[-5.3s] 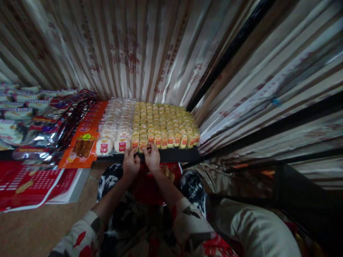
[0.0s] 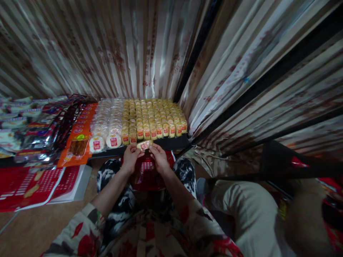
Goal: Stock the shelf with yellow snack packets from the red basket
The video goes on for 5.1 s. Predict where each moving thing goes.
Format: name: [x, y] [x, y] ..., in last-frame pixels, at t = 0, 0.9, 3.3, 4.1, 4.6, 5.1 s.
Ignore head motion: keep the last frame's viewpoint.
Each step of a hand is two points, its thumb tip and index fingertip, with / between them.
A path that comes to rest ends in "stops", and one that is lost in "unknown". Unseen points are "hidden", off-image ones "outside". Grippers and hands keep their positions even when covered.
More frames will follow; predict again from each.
yellow snack packet: [144, 146] [141, 138] stops
yellow snack packet: hidden hidden hidden [147, 167] [144, 171] [150, 150]
right hand: [150, 146]/[151, 145] [144, 138]/[144, 133] unknown

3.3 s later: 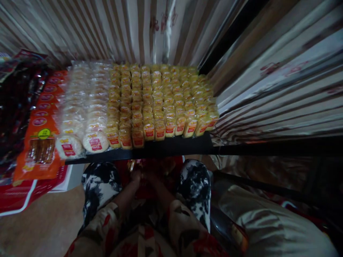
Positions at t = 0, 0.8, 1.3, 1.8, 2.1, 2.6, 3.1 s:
yellow snack packet: hidden [146, 171] [141, 187] [151, 160] [153, 140] [152, 135] [150, 136]

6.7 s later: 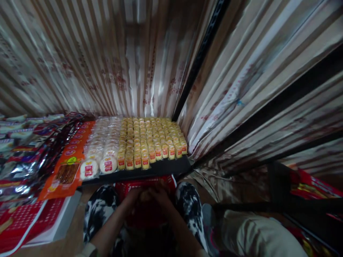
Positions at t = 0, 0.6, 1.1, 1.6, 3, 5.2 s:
yellow snack packet: [145, 195] [150, 177] [152, 173] [156, 174] [157, 160] [153, 158]
left hand: [146, 188]/[146, 193] [149, 180]/[146, 175] [152, 182]/[150, 177] [153, 186]/[155, 177] [157, 161]/[161, 155] unknown
right hand: [148, 189]/[148, 190] [153, 176]/[154, 171] [155, 176]/[158, 170] [156, 174]/[157, 172] [158, 167]/[159, 160] unknown

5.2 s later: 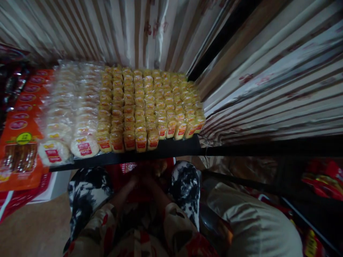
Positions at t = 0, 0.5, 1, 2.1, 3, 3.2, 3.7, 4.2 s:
yellow snack packet: hidden hidden [140, 175] [170, 166] [165, 142] stops

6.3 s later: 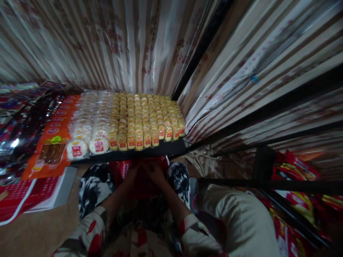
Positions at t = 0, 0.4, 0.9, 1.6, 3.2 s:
yellow snack packet: hidden [145, 170] [155, 163] [166, 149] [164, 138]
right hand: [146, 169]/[146, 166] [148, 171]/[148, 164] [160, 164]/[159, 160] [165, 158]/[170, 148] [165, 145]/[164, 137]

